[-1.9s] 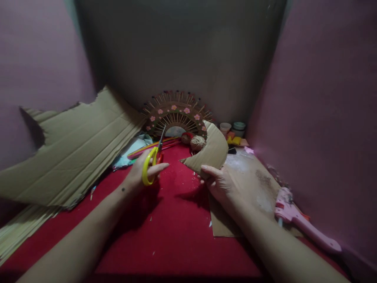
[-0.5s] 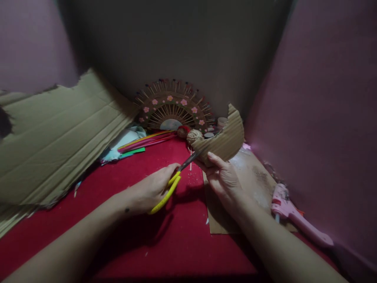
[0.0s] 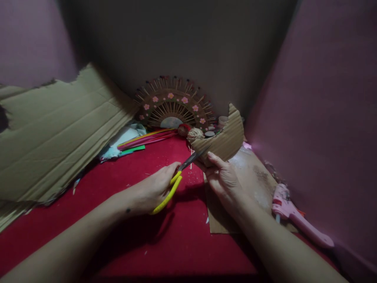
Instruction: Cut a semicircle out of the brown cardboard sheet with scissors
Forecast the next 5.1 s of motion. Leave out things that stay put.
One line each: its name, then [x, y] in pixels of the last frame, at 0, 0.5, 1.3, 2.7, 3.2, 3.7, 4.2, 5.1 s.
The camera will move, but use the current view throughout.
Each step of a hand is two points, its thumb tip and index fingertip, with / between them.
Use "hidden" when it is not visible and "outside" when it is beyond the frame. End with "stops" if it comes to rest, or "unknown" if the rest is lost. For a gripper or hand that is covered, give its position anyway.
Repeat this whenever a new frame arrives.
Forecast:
curved brown cardboard piece: [226, 142] [224, 143] [219, 145] [214, 150] [212, 151] [212, 151] [209, 151] [207, 153]
left hand: [179, 186]/[184, 176] [176, 181]/[178, 175] [169, 183]/[169, 180] [170, 186]/[170, 187] [168, 186]/[169, 187] [170, 194]/[172, 189] [173, 191]/[173, 187] [169, 186]/[169, 188]
right hand: [208, 154]/[212, 142] [206, 156]/[210, 145] [204, 158]/[208, 147] [202, 159]/[206, 151] [199, 161]/[202, 152] [199, 160]/[202, 152] [195, 163]/[197, 152] [194, 165]/[196, 157]

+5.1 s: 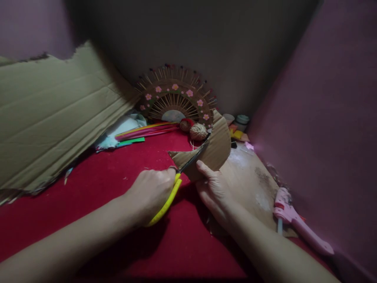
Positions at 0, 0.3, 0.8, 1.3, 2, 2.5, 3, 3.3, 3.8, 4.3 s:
curved brown cardboard piece: [213, 151] [209, 154] [212, 158] [211, 161] [212, 160] [212, 160] [209, 163] [207, 164] [206, 165] [202, 169]
left hand: [170, 182]/[169, 184] [165, 182]/[165, 185] [175, 195]/[172, 191] [166, 183]/[165, 185] [172, 190]/[174, 183] [179, 186]/[177, 180] [180, 183]/[177, 180] [176, 183]/[176, 183] [176, 182]/[174, 181] [173, 180]/[171, 179]
right hand: [198, 162]/[200, 153] [214, 150]/[215, 143] [221, 145]/[222, 140] [220, 147]/[220, 140] [222, 146]/[223, 139] [221, 147]/[223, 139] [218, 149]/[218, 144] [216, 150]/[215, 145] [216, 150]/[216, 143] [210, 154]/[210, 150]

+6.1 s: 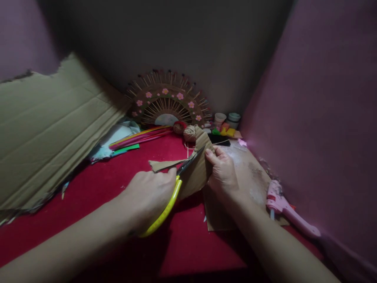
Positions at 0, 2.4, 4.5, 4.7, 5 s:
yellow-handled scissors: [177, 181] hidden hidden [159, 164] [144, 157]
curved brown cardboard piece: [196, 169] [191, 159] [187, 168] [186, 169] [172, 148]
thin cardboard offcut strip: hidden hidden hidden [181, 212] [181, 183]
right hand: [206, 150]/[209, 149] [195, 155]/[191, 153] [199, 156]/[200, 154] [198, 155]/[200, 154] [179, 180]/[184, 178]

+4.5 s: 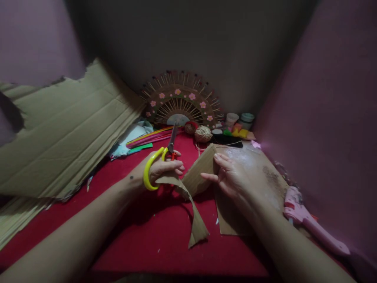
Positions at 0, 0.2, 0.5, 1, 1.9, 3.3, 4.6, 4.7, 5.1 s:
yellow-handled scissors: hidden [173, 164] [158, 156] [146, 147] [157, 157] [163, 158] [180, 176] [180, 174] [176, 166]
curved brown cardboard piece: [200, 169] [199, 170] [185, 148] [175, 140] [189, 177] [213, 149] [218, 150] [216, 151] [212, 154]
thin cardboard offcut strip: hidden [194, 212] [194, 183] outside hidden hidden hidden hidden hidden
right hand: [213, 157]/[214, 155] [212, 156]/[214, 155] [192, 180]/[197, 178] outside [190, 182]/[186, 171] [211, 159]/[214, 145] [214, 157]/[218, 144] [213, 157]/[219, 143] [209, 161]/[211, 143]

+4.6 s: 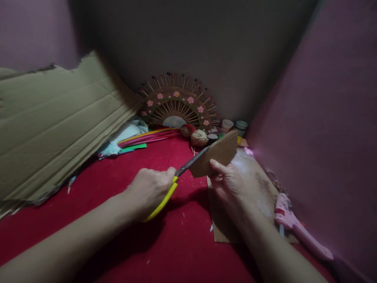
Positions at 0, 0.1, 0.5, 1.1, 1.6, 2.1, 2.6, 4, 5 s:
yellow-handled scissors: [174, 179] [174, 177] [171, 169] [153, 156] [153, 156] [156, 158] [175, 158] [186, 178] [183, 177]
curved brown cardboard piece: [216, 155] [214, 155] [209, 158] [194, 189] [194, 189] [203, 174] [229, 157] [232, 158] [228, 160]
left hand: [169, 182]/[168, 182] [171, 179]/[170, 178] [179, 174]/[177, 172] [173, 167]/[172, 155] [174, 159]/[172, 152] [175, 164]/[176, 155] [192, 160]/[188, 158] [186, 183]/[190, 175] [179, 181]/[179, 180]
right hand: [211, 161]/[216, 148] [211, 162]/[216, 147] [207, 165]/[209, 147] [198, 191]/[191, 178] [201, 186]/[195, 180] unknown

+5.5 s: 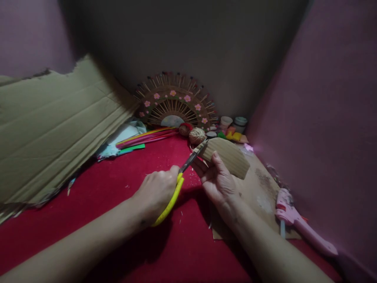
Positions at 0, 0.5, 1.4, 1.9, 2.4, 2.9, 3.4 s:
right hand: [212, 152]/[209, 151] [208, 156]/[210, 152] [205, 159]/[206, 156] [207, 156]/[207, 154] [205, 158]/[207, 154] [205, 159]/[206, 155] [209, 156]/[213, 152]

